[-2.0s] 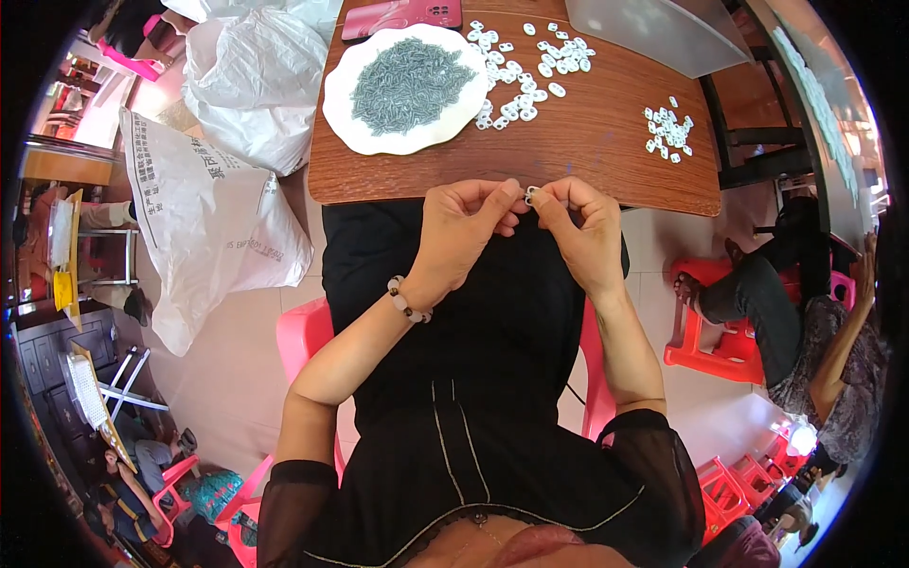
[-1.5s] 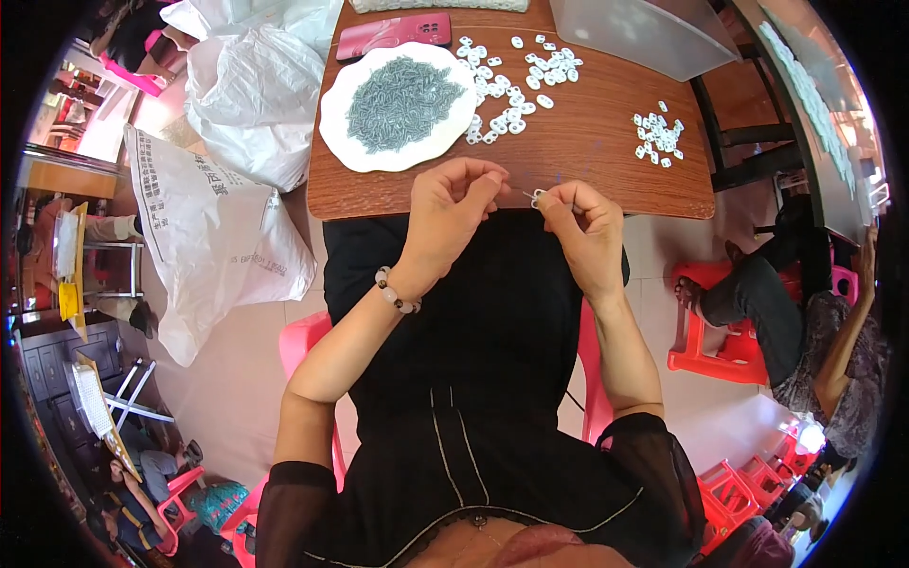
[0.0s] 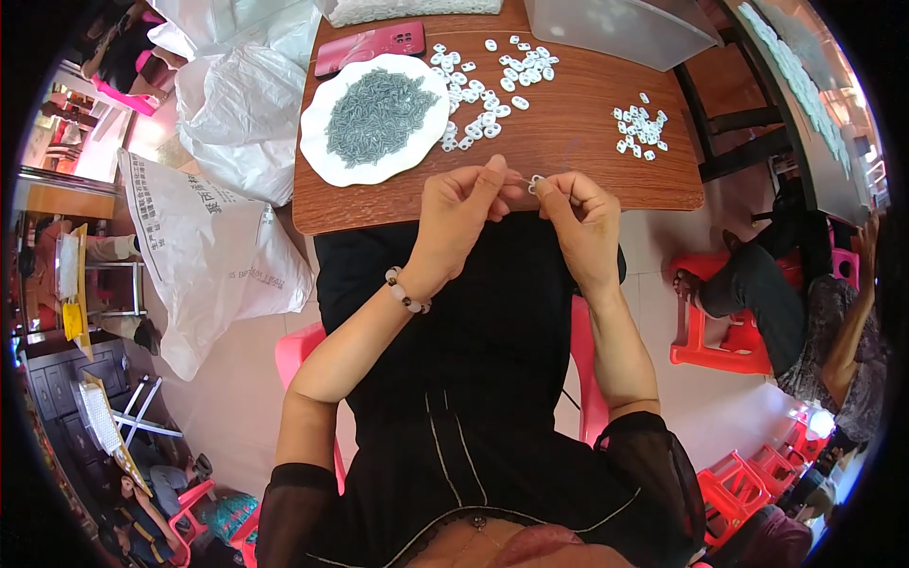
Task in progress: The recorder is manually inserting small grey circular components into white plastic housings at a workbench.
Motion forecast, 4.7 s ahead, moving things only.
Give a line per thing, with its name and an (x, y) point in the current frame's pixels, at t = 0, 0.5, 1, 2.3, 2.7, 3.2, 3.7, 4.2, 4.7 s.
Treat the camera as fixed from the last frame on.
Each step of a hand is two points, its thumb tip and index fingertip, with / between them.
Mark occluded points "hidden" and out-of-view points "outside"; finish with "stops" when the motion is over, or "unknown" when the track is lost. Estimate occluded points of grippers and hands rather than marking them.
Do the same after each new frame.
small grey metal spring: (524, 179) (537, 174) (536, 176) (530, 184) (525, 194) stops
white oval plastic housing: (520, 102) (520, 102) (522, 107) (517, 146) stops
left hand: (504, 165)/(519, 182) (497, 123)/(493, 105) (523, 112)/(516, 97) (501, 181)/(515, 168) (501, 187)/(513, 174) stops

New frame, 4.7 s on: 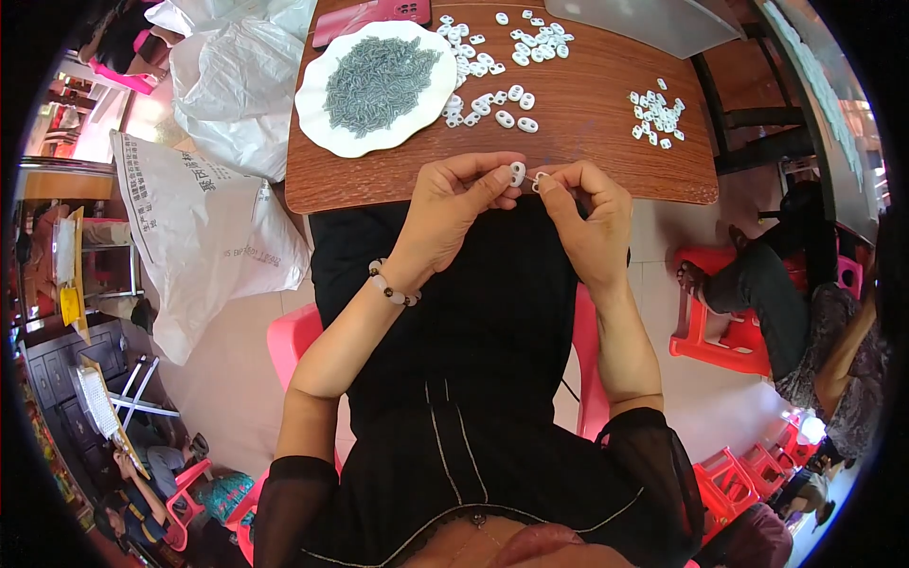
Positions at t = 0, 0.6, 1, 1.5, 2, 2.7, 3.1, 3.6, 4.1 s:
small white plastic insert: (540, 182) (534, 184) (530, 189) (545, 180) (557, 178) (552, 189) (561, 188) (553, 197) (563, 191)
white oval plastic housing: (517, 173) (519, 177) (520, 183) (535, 175) (549, 172) (547, 183) (551, 183) (546, 193) (556, 186)
left hand: (508, 173)/(519, 161) (510, 177)/(522, 164) (511, 181)/(521, 169) (525, 166)/(537, 171) (541, 159)/(548, 169) (543, 172)/(550, 185) (549, 173)/(551, 193) (549, 180)/(534, 211) (542, 173)/(548, 207)
right hand: (546, 183)/(548, 185) (541, 184)/(543, 187) (527, 193)/(532, 194) (539, 193)/(543, 191) (553, 186)/(560, 151) (544, 204)/(531, 151) (549, 202)/(537, 155) (548, 211)/(531, 161) (557, 208)/(540, 163)

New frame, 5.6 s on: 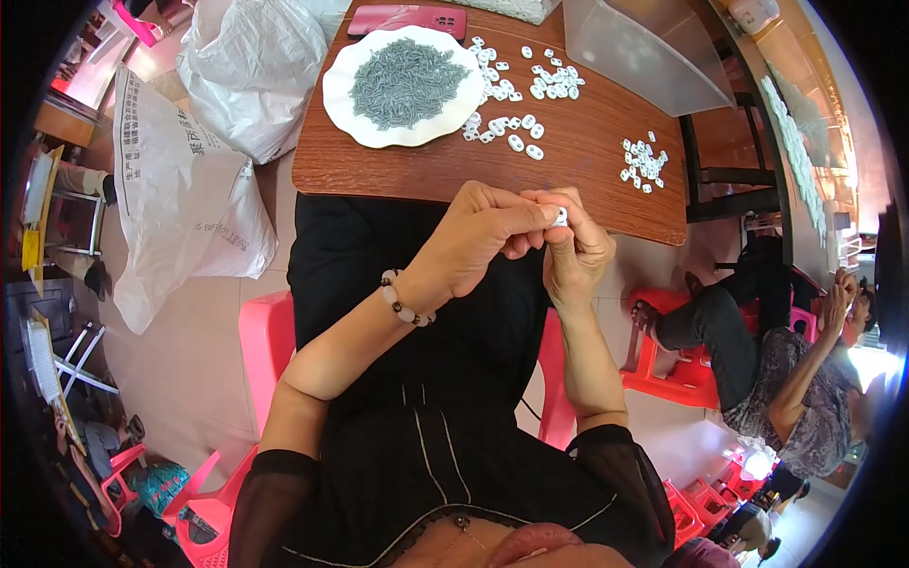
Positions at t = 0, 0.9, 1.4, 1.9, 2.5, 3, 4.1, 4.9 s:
white oval plastic housing: (560, 216) (550, 200) (547, 200) (599, 147) hidden hidden hidden hidden
left hand: (551, 210)/(553, 236) (537, 185)/(538, 220) (537, 193)/(533, 229) (490, 152)/(518, 183) (446, 137)/(473, 147) (455, 148)/(478, 152) (502, 186)/(502, 210) (518, 191)/(515, 199)
right hand: (551, 232)/(536, 194) (551, 220)/(537, 170) (538, 210)/(531, 182) (600, 149)/(591, 132) (656, 31)/(665, 36) (515, 99)/(521, 96) (518, 190)/(507, 188) (531, 191)/(526, 188)

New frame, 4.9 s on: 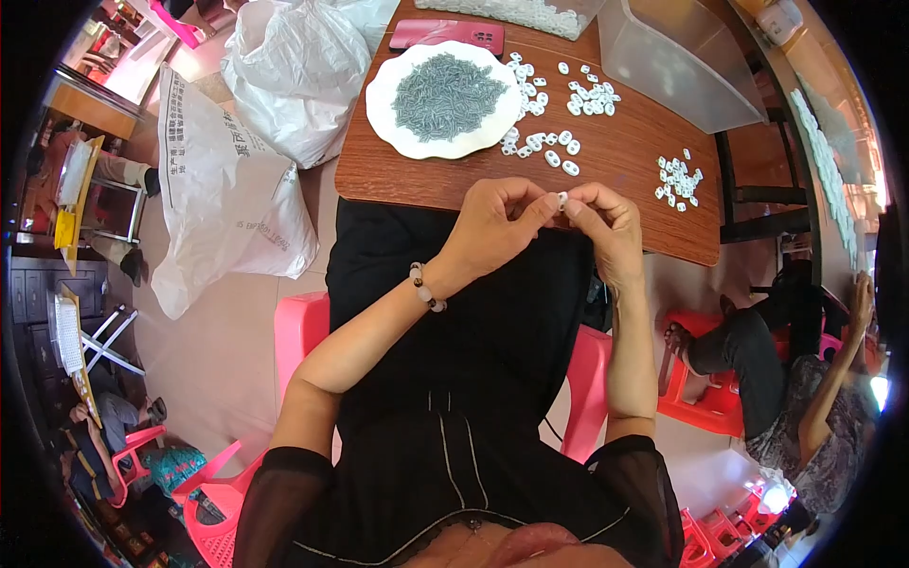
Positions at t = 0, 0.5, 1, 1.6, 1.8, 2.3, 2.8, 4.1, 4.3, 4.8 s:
small white plastic insert: (561, 202) (571, 188) (565, 187) (571, 184) (570, 182) (584, 176) hidden hidden hidden hidden
left hand: (554, 205)/(552, 214) (458, 96)/(455, 85) (445, 79)/(439, 79) (470, 92)/(470, 98) (457, 92)/(457, 103) (462, 96)/(463, 95) (475, 103)/(474, 103) (487, 118)/(484, 118) (483, 126)/(481, 122) (494, 148)/(490, 145)
right hand: (566, 206)/(562, 203) (580, 191)/(574, 190) (568, 192)/(565, 196) (577, 187)/(570, 191) (576, 188)/(571, 191) (590, 184)/(598, 185) (499, 115)/(507, 113) (521, 119)/(515, 141) (499, 117)/(500, 136) (518, 148)/(521, 161)

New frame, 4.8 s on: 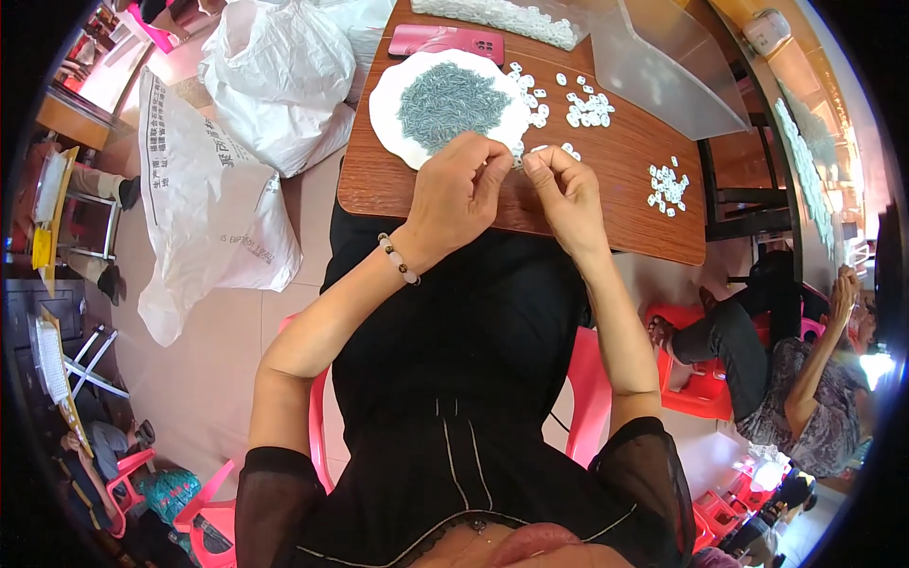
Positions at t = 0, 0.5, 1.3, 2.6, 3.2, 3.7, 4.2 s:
small white plastic insert: hidden hidden hidden (582, 175) (584, 184) (563, 250) (560, 250)
left hand: (505, 163)/(501, 160) (520, 185)/(513, 184) (536, 205)/(530, 211) (517, 250)/(519, 252) (533, 240)/(534, 244) (546, 252)/(546, 253) (546, 253)/(544, 254)
right hand: (526, 162)/(526, 174) (532, 176)/(534, 185) (541, 192)/(539, 182) (589, 177)/(592, 164) (587, 189)/(596, 189) (570, 248)/(566, 253) (565, 247)/(563, 258)

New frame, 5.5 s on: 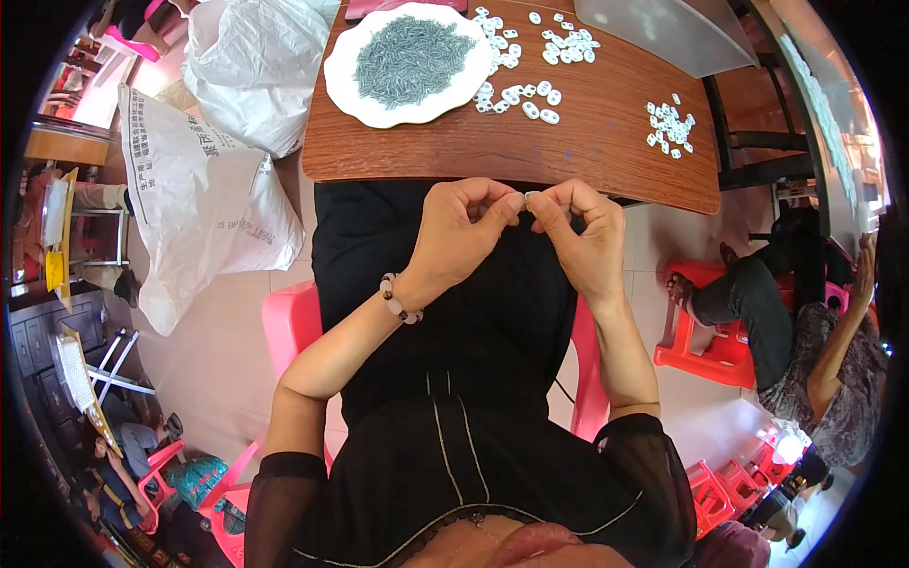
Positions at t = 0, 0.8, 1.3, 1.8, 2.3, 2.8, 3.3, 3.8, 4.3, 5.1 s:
small white plastic insert: (531, 200) (532, 200) (530, 204) (537, 198) (533, 200) (529, 204) (527, 206) (537, 197) (548, 189) (584, 178)
small grey metal spring: hidden hidden hidden (525, 197) (525, 202) (525, 200) (525, 198) (526, 196) (536, 187) (573, 173)
left hand: (518, 200)/(517, 207) (517, 203)/(521, 208) (519, 206)/(523, 212) (510, 190)/(520, 203) (517, 197)/(521, 202) (516, 201)/(520, 208) (517, 202)/(518, 207) (509, 190)/(524, 205) (503, 176)/(507, 173) (555, 118)/(553, 110)
right hand: (535, 200)/(539, 208) (540, 198)/(538, 207) (535, 202)/(536, 212) (542, 194)/(541, 204) (539, 197)/(537, 207) (536, 200)/(534, 211) (532, 205)/(534, 213) (544, 194)/(537, 202) (555, 191)/(547, 196) (592, 179)/(582, 184)

